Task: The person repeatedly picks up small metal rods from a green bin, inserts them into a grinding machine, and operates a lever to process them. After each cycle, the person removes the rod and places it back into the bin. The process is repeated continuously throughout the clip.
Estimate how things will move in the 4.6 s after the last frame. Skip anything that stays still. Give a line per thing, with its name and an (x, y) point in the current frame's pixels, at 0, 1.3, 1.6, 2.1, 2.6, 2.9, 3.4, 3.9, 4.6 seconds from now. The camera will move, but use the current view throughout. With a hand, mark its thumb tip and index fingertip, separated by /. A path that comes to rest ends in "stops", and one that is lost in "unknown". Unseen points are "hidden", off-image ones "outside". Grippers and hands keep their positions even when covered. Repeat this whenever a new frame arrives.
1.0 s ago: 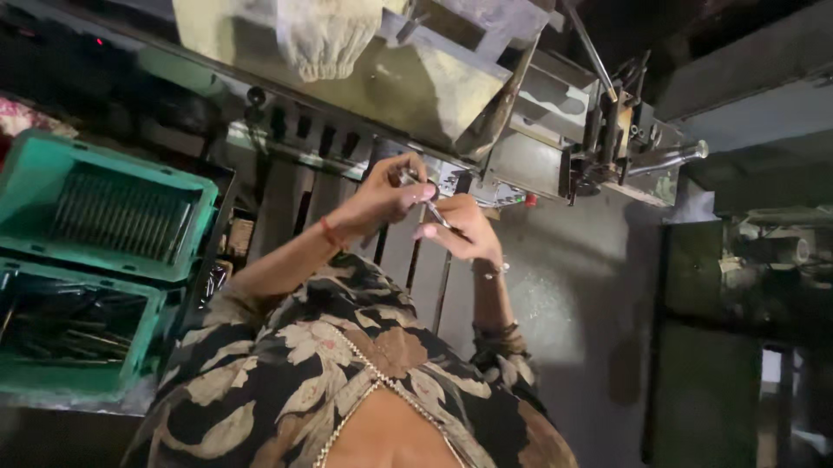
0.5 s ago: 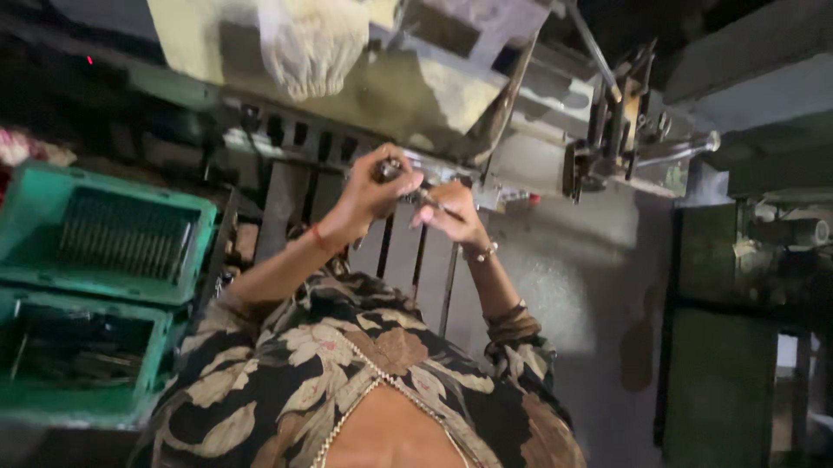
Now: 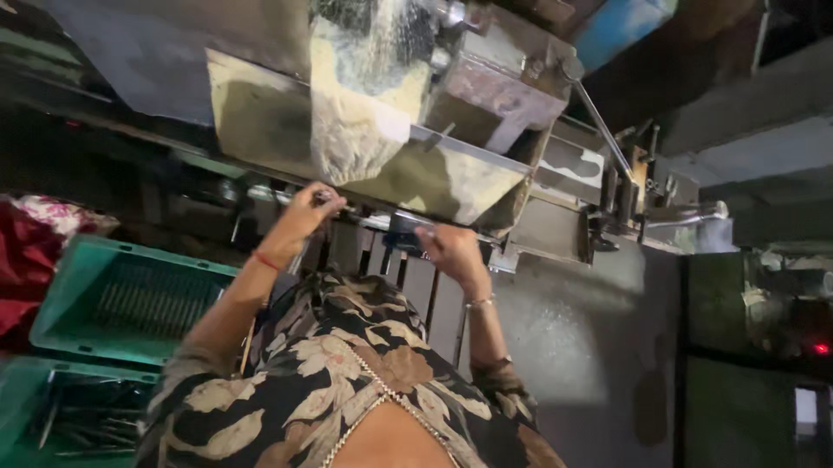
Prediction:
metal rod with clamp collar: (332, 203) (385, 58) (378, 55) (382, 40) (401, 6) (381, 23) (368, 9) (372, 4) outside
metal rod with clamp collar: hidden hidden hidden (370, 11) (408, 3) (389, 24) (369, 3) (366, 10) (372, 52)
long steel tailstock lever: (603, 127) (587, 134) (587, 135) (587, 138) (595, 127) (597, 127) (595, 124) (593, 131) (603, 114)
left hand: (343, 199)/(337, 195) outside outside outside outside outside outside outside (375, 12)/(375, 31)
right hand: (416, 231)/(438, 246) (621, 167)/(616, 175) (619, 174)/(612, 188) (618, 181)/(610, 203) (630, 170)/(621, 183) (643, 168)/(626, 188) (626, 174)/(622, 191) (617, 193)/(614, 202) (504, 282)/(490, 285)

